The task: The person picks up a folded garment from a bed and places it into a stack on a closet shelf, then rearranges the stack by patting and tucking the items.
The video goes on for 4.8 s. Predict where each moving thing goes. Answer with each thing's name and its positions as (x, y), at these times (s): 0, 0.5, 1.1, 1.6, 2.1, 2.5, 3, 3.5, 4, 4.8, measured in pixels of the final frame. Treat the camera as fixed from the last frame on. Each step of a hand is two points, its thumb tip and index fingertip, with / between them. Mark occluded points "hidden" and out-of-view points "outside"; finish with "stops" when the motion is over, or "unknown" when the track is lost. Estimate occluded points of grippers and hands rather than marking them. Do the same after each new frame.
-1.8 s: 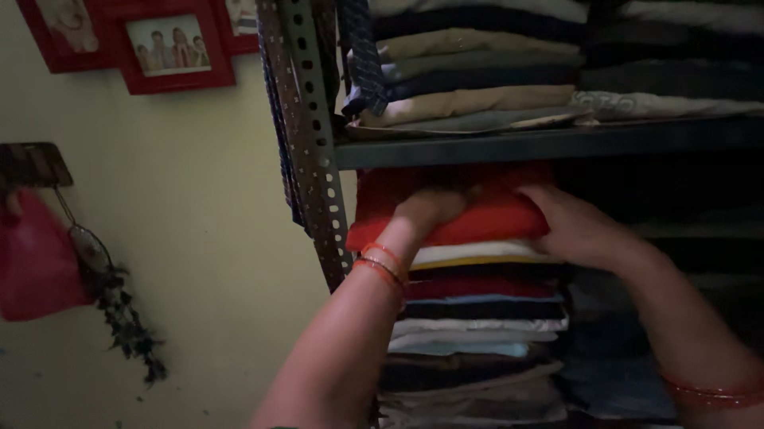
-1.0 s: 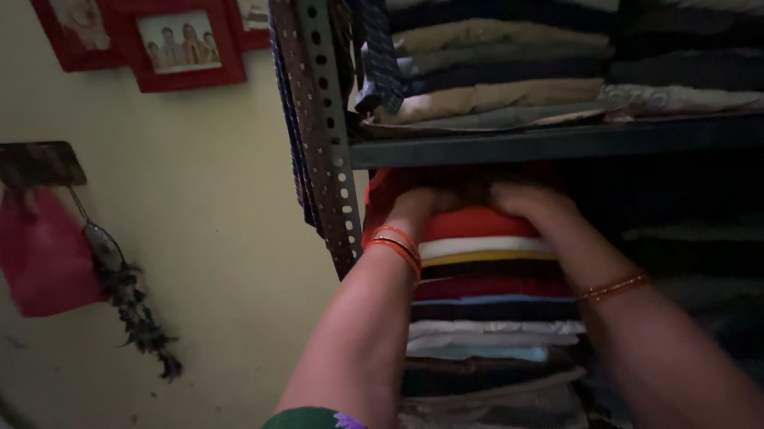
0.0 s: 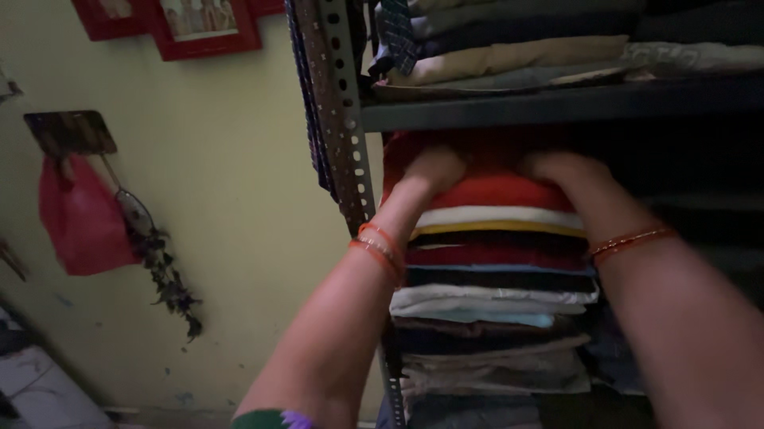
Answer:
red folded garment: (487, 179) (479, 182) (483, 184) (486, 183) (490, 182) (454, 180) (454, 180) hidden hidden hidden
left hand: (470, 160)/(462, 166) (458, 159)/(456, 160) (452, 161)/(447, 148) (451, 166)/(448, 158) (476, 162)/(463, 167) (425, 224)/(443, 175) (269, 256)/(290, 231) (107, 346)/(122, 310) outside outside
right hand: (511, 139)/(522, 111) (496, 115)/(506, 86) (501, 132)/(510, 101) (508, 141)/(511, 119) (526, 165)/(533, 158) (439, 185)/(438, 168) (264, 265)/(268, 245) (107, 314)/(113, 303) outside outside

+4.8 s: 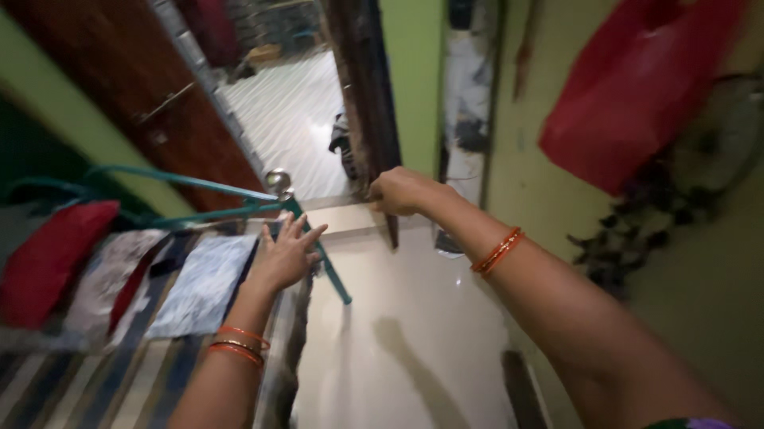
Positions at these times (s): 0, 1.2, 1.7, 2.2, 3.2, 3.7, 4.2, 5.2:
blue and white patterned folded garment: (205, 284) (205, 284) (205, 284) (205, 284) (205, 284) (205, 284) (193, 265) (227, 283)
left hand: (315, 256)/(323, 225) (281, 291)/(268, 276) (290, 288)/(267, 283) (260, 306)/(234, 306) (238, 306)/(211, 303) (224, 303)/(205, 296) (186, 282)/(188, 285) (165, 319)/(189, 325)
right hand: (374, 209)/(375, 199) (297, 253)/(292, 254) (288, 231)/(279, 235) (257, 250)/(246, 256) (220, 260)/(197, 264) (234, 266)/(214, 272) (214, 279)/(171, 272) (217, 261)/(203, 260)

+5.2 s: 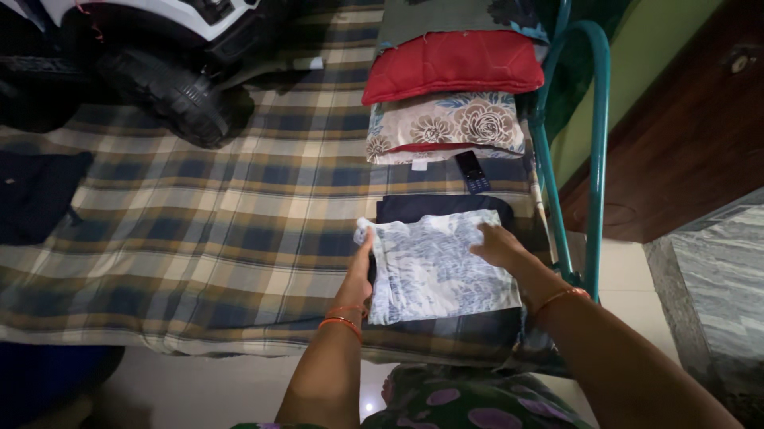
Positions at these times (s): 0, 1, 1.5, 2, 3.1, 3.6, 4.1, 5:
blue and white patterned folded garment: (439, 267) (446, 261) (460, 256) (481, 165) (446, 132) (399, 128) (115, 183) outside
left hand: (366, 228)/(381, 241) (413, 240)/(395, 236) (455, 235)/(443, 240) (502, 135)/(507, 133) (354, 79)/(320, 65) (288, 108)/(265, 86) outside outside
right hand: (468, 249)/(475, 226) (464, 244)/(495, 242) (464, 243)/(465, 242) (508, 185)/(479, 189) (536, 90)/(507, 92) (479, 90)/(461, 88) (188, 111)/(190, 107) outside

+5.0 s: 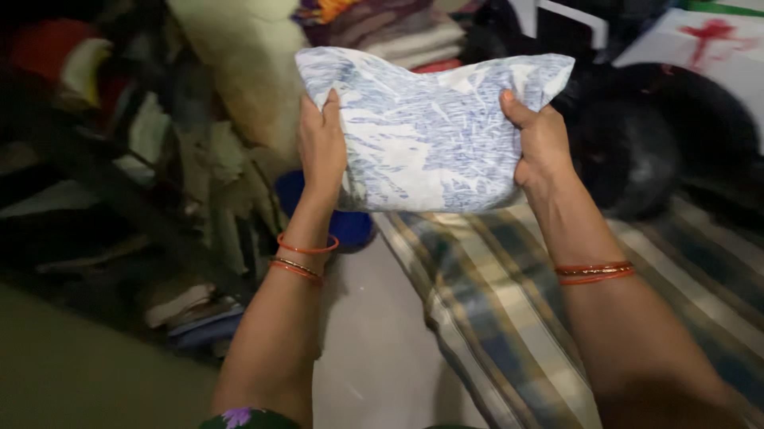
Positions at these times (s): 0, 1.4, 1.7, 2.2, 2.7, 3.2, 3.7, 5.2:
blue and white patterned folded garment: (430, 137) (374, 96) (327, 81) (254, 36) (225, 28) (209, 34) (177, 31) (38, 1)
left hand: (333, 92)/(322, 88) (287, 66)/(274, 52) (249, 62)/(245, 53) (177, 30)/(162, 18) (154, 27)/(128, 7) (163, 10)/outside (128, 8)/outside outside
right hand: (504, 92)/(494, 88) (426, 67)/(424, 53) (381, 37)/(378, 22) outside outside outside outside outside

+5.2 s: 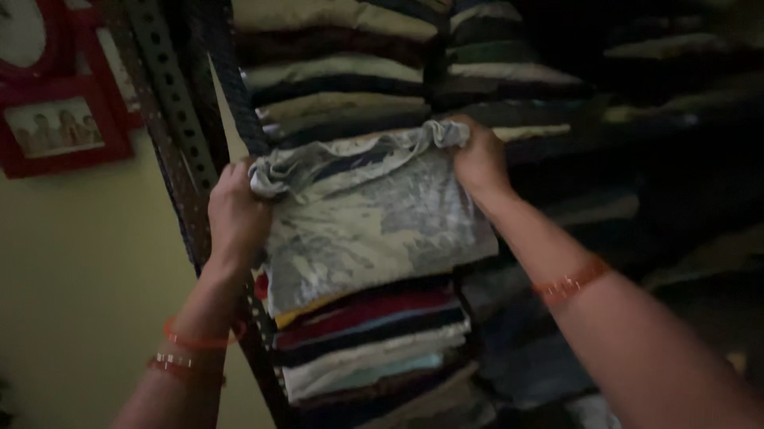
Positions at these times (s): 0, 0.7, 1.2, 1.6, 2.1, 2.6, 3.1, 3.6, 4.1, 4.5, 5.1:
blue and white patterned folded garment: (370, 217) (353, 229) (367, 219) (365, 205) (361, 197) (343, 223) (352, 238) (353, 233) (351, 220) (348, 215) (371, 227)
left hand: (265, 186)/(261, 161) (252, 212)/(238, 204) (257, 204)/(243, 196) (229, 203)/(227, 175) (247, 199)/(229, 174) (271, 249)/(253, 223) (275, 269)/(278, 241) (281, 260)/(284, 236) (278, 254)/(277, 238) (274, 248)/(267, 237) (343, 244)/(350, 236)
right hand: (448, 140)/(443, 125) (447, 146)/(439, 138) (454, 148)/(448, 137) (458, 141)/(448, 122) (453, 144)/(447, 134) (399, 205)/(406, 192) (400, 234)/(397, 222) (406, 232)/(401, 217) (404, 213)/(399, 200) (410, 209)/(405, 202) (403, 207)/(404, 202)

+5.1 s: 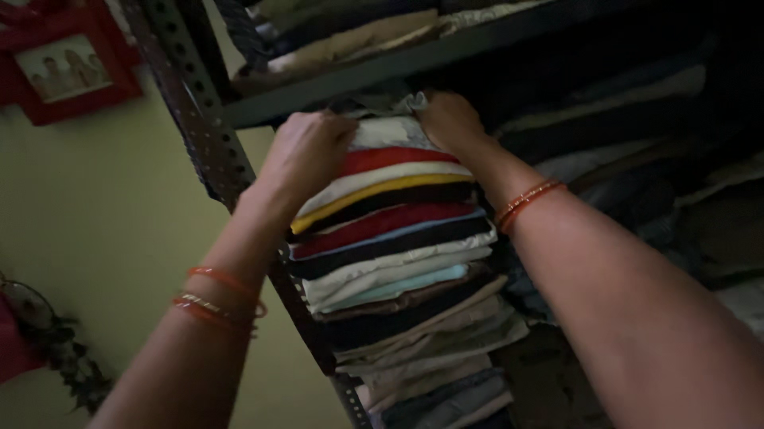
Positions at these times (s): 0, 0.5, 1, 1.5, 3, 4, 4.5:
blue and white patterned folded garment: (382, 125) (380, 131) (366, 142) (367, 133) (382, 141) (378, 149) (374, 143)
left hand: (349, 130)/(356, 124) (371, 130)/(344, 139) (356, 137)/(352, 135) (358, 142)/(358, 150) (362, 116)/(363, 118) (368, 126)/(353, 114) (358, 134)/(344, 132)
right hand: (418, 108)/(420, 106) (404, 110)/(406, 97) (366, 126)/(371, 127) (368, 142)/(364, 142) (365, 137)/(374, 141) (362, 135)/(369, 123) (355, 122)/(369, 90)

